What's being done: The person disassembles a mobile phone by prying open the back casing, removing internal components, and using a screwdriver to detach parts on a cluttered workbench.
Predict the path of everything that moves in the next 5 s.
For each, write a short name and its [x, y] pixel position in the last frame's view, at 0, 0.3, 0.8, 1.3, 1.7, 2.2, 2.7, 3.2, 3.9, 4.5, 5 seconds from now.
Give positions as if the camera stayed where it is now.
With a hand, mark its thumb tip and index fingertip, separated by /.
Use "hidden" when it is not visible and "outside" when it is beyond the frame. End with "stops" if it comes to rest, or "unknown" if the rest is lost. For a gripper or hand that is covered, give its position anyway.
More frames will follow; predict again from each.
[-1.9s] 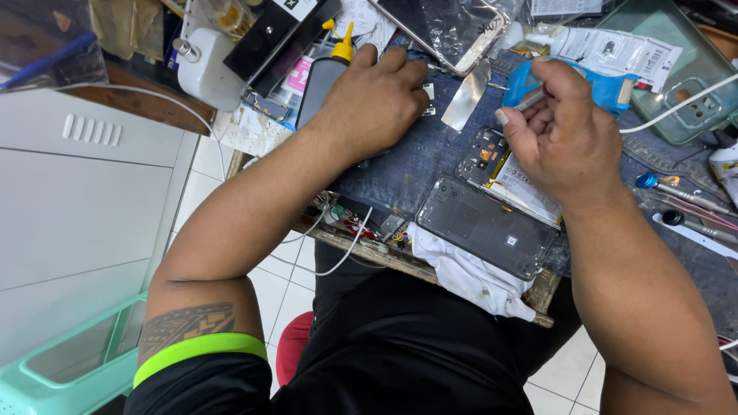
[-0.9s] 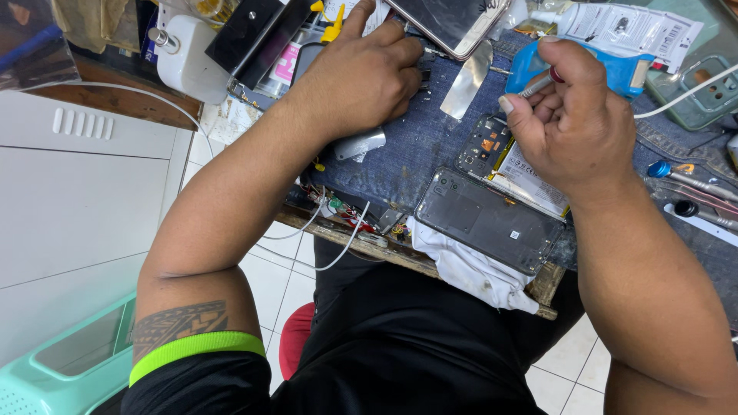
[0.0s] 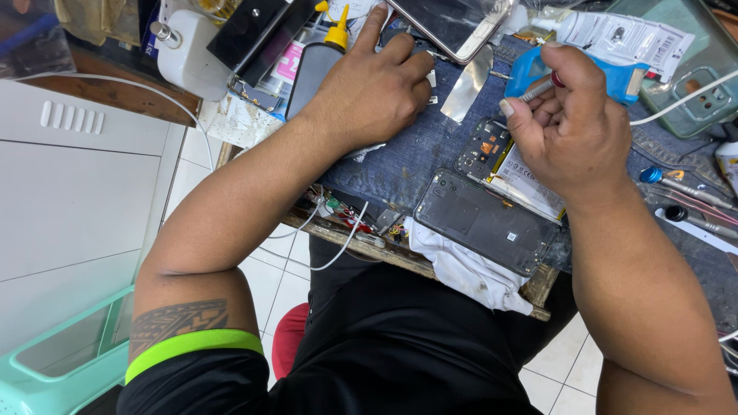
silver precision screwdriver with red cap: [532, 92] [531, 95] [530, 99] [524, 97] [528, 89] [525, 98] [541, 99] [539, 104] [532, 117] [522, 116] [511, 124]
left hand: [419, 95]/[406, 91] [455, 130]/[466, 110] [486, 126]/[497, 99] [509, 125]/[527, 75] [514, 120]/[525, 70] [510, 123]/[526, 57] [466, 84]/[499, 25] [478, 126]/[520, 88] [433, 126]/[461, 93] [417, 142]/[445, 113] [484, 136]/[500, 114]
right hand: [510, 104]/[554, 59] [525, 120]/[559, 74] [521, 109]/[543, 66] [517, 114]/[531, 71] [522, 106]/[541, 71] [515, 112]/[535, 73] [513, 111]/[568, 44] [522, 118]/[574, 41] [509, 132]/[562, 60] [500, 131]/[539, 68] [470, 134]/[496, 77]

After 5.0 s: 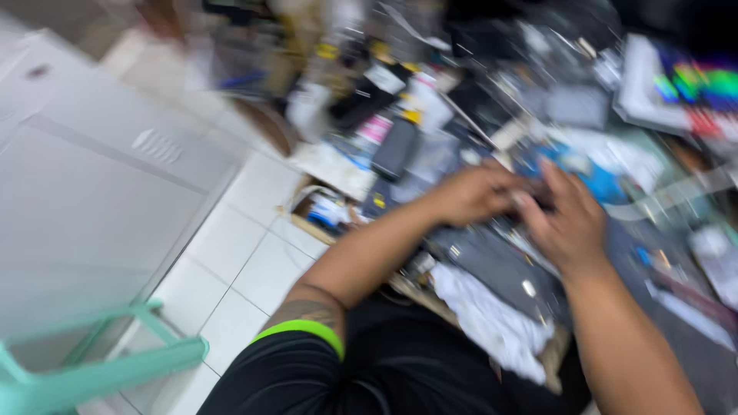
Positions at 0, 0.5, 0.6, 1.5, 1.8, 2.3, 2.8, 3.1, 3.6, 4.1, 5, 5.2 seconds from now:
silver precision screwdriver with red cap: [546, 193] [537, 198] [532, 201] [535, 193] [535, 193] [547, 194] [549, 188] [545, 192] [555, 187] [554, 179] [532, 204] [532, 206]
left hand: [524, 200]/[536, 188] [518, 219]/[521, 196] [514, 219]/[524, 195] [516, 216]/[520, 201] [514, 216]/[516, 199] [500, 224]/[506, 211] [506, 220]/[510, 203] [503, 223]/[508, 205] [498, 210]/[506, 201] [502, 199]/[504, 192] [474, 200]/[477, 193] [486, 213]/[493, 201]
right hand: [516, 195]/[542, 158] [525, 203]/[550, 175] [523, 204]/[545, 177] [523, 202]/[552, 163] [523, 202]/[553, 167] [530, 208]/[570, 172] [532, 204]/[572, 161] [537, 206]/[568, 173] [541, 201]/[583, 160] [542, 189]/[592, 148] [516, 209]/[547, 174] [507, 211]/[537, 181]

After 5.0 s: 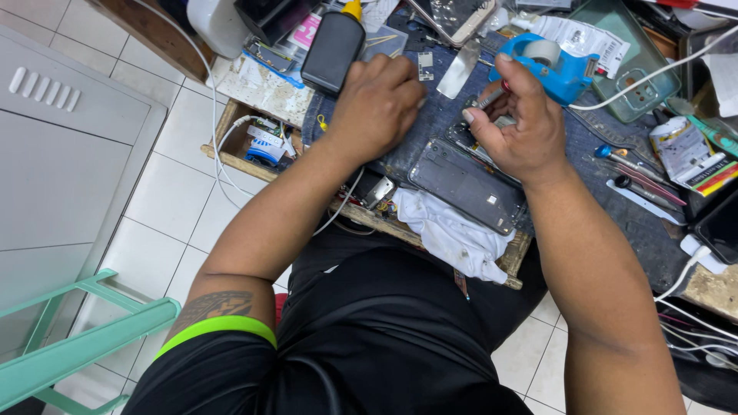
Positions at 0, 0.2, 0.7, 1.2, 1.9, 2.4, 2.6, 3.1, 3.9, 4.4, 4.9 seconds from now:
silver precision screwdriver with red cap: [487, 101] [487, 103] [487, 108] [494, 107] [480, 113] [481, 111] [481, 106] [479, 92] [494, 88] [520, 81] [500, 100]
left hand: [419, 107]/[422, 97] [435, 122]/[443, 105] [462, 140]/[463, 124] [459, 140]/[462, 123] [466, 136]/[462, 117] [466, 139]/[465, 115] [458, 136]/[460, 113] [460, 118]/[458, 109] [437, 114]/[450, 104] [456, 126]/[451, 117] [444, 113]/[439, 100]
right hand: [469, 110]/[502, 57] [460, 115]/[490, 69] [481, 125]/[501, 86] [481, 121]/[511, 75] [474, 125]/[489, 90] [467, 123]/[492, 86] [469, 116]/[479, 83] [467, 108]/[495, 53] [474, 114]/[512, 42] [496, 100]/[553, 27] [482, 122]/[517, 55]

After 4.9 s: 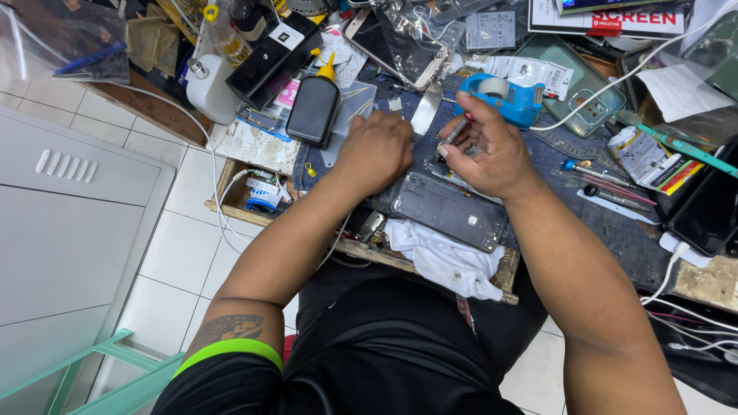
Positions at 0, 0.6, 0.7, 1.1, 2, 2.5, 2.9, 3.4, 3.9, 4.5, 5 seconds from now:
silver precision screwdriver with red cap: [453, 135] [435, 142] [432, 143] [419, 148] hidden hidden hidden hidden [442, 135] [457, 126] [478, 112]
left hand: [411, 151]/[406, 140] [414, 158]/[418, 144] [424, 165]/[429, 147] [428, 168]/[419, 155] [428, 167]/[425, 155] [415, 158]/[417, 148] [424, 163]/[422, 147] [427, 160]/[423, 149] [422, 157]/[426, 144] [405, 150]/[407, 141] [420, 163]/[422, 160]
right hand: [443, 154]/[458, 99] [424, 161]/[437, 117] [424, 156]/[430, 119] [418, 160]/[418, 122] [420, 160]/[433, 122] [412, 148]/[425, 108] [421, 160]/[421, 120] [424, 150]/[434, 109] [435, 147]/[444, 101] [448, 140]/[469, 84] [469, 125]/[496, 73]

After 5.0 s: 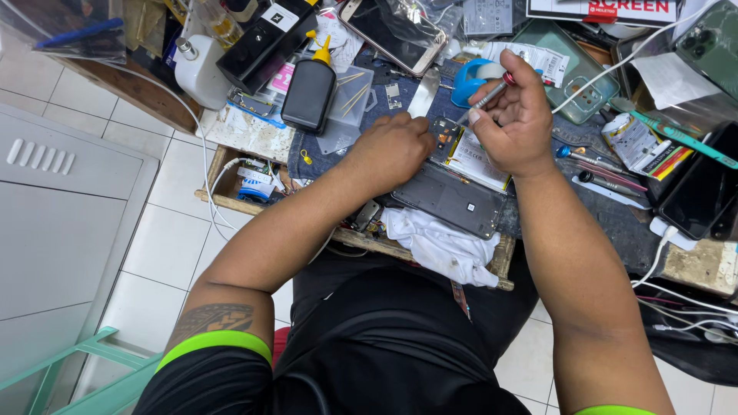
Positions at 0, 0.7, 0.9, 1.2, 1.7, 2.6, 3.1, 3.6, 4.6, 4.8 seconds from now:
silver precision screwdriver with red cap: [483, 101] [468, 112] [470, 113] [468, 115] [461, 120] [467, 115] [465, 117] [458, 121] [444, 124] [449, 114]
left hand: [422, 154]/[424, 150] [428, 149]/[423, 144] [425, 150]/[424, 142] [407, 134]/[406, 126] [386, 141]/[386, 133] [395, 140]/[401, 143] [371, 129]/[376, 127] [398, 132]/[408, 119] [441, 142]/[433, 132] [437, 138]/[438, 122]
right hand: [473, 115]/[504, 61] [460, 131]/[472, 78] [461, 128]/[477, 76] [460, 126]/[475, 77] [453, 128]/[467, 88] [456, 128]/[474, 77] [453, 130]/[474, 77] [441, 134]/[465, 85] [435, 131]/[445, 86] [444, 121]/[453, 78]

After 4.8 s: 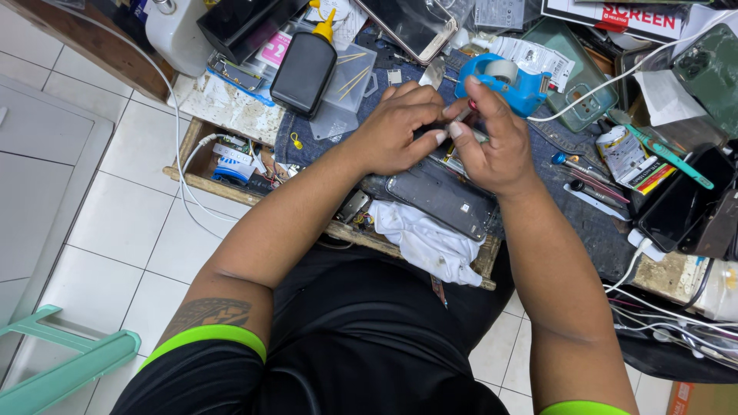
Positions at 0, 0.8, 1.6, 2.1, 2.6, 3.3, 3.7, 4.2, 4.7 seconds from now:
silver precision screwdriver with red cap: [459, 119] [460, 119] [468, 114] [482, 105] [471, 119] [454, 130] [450, 142] [444, 154] [448, 155]
left hand: [441, 141]/[444, 125] [443, 142]/[439, 130] [431, 127]/[440, 119] [435, 145]/[432, 135] [392, 134]/[398, 127] [427, 146]/[434, 129] [434, 162]/[436, 146] [433, 177]/[433, 164] [434, 176]/[438, 159]
right hand: [451, 125]/[469, 82] [447, 129]/[476, 77] [456, 126]/[486, 74] [463, 120]/[508, 68] [454, 131]/[482, 79] [436, 139]/[455, 100] [431, 153]/[435, 120] [439, 163]/[450, 129] [436, 163]/[454, 127]

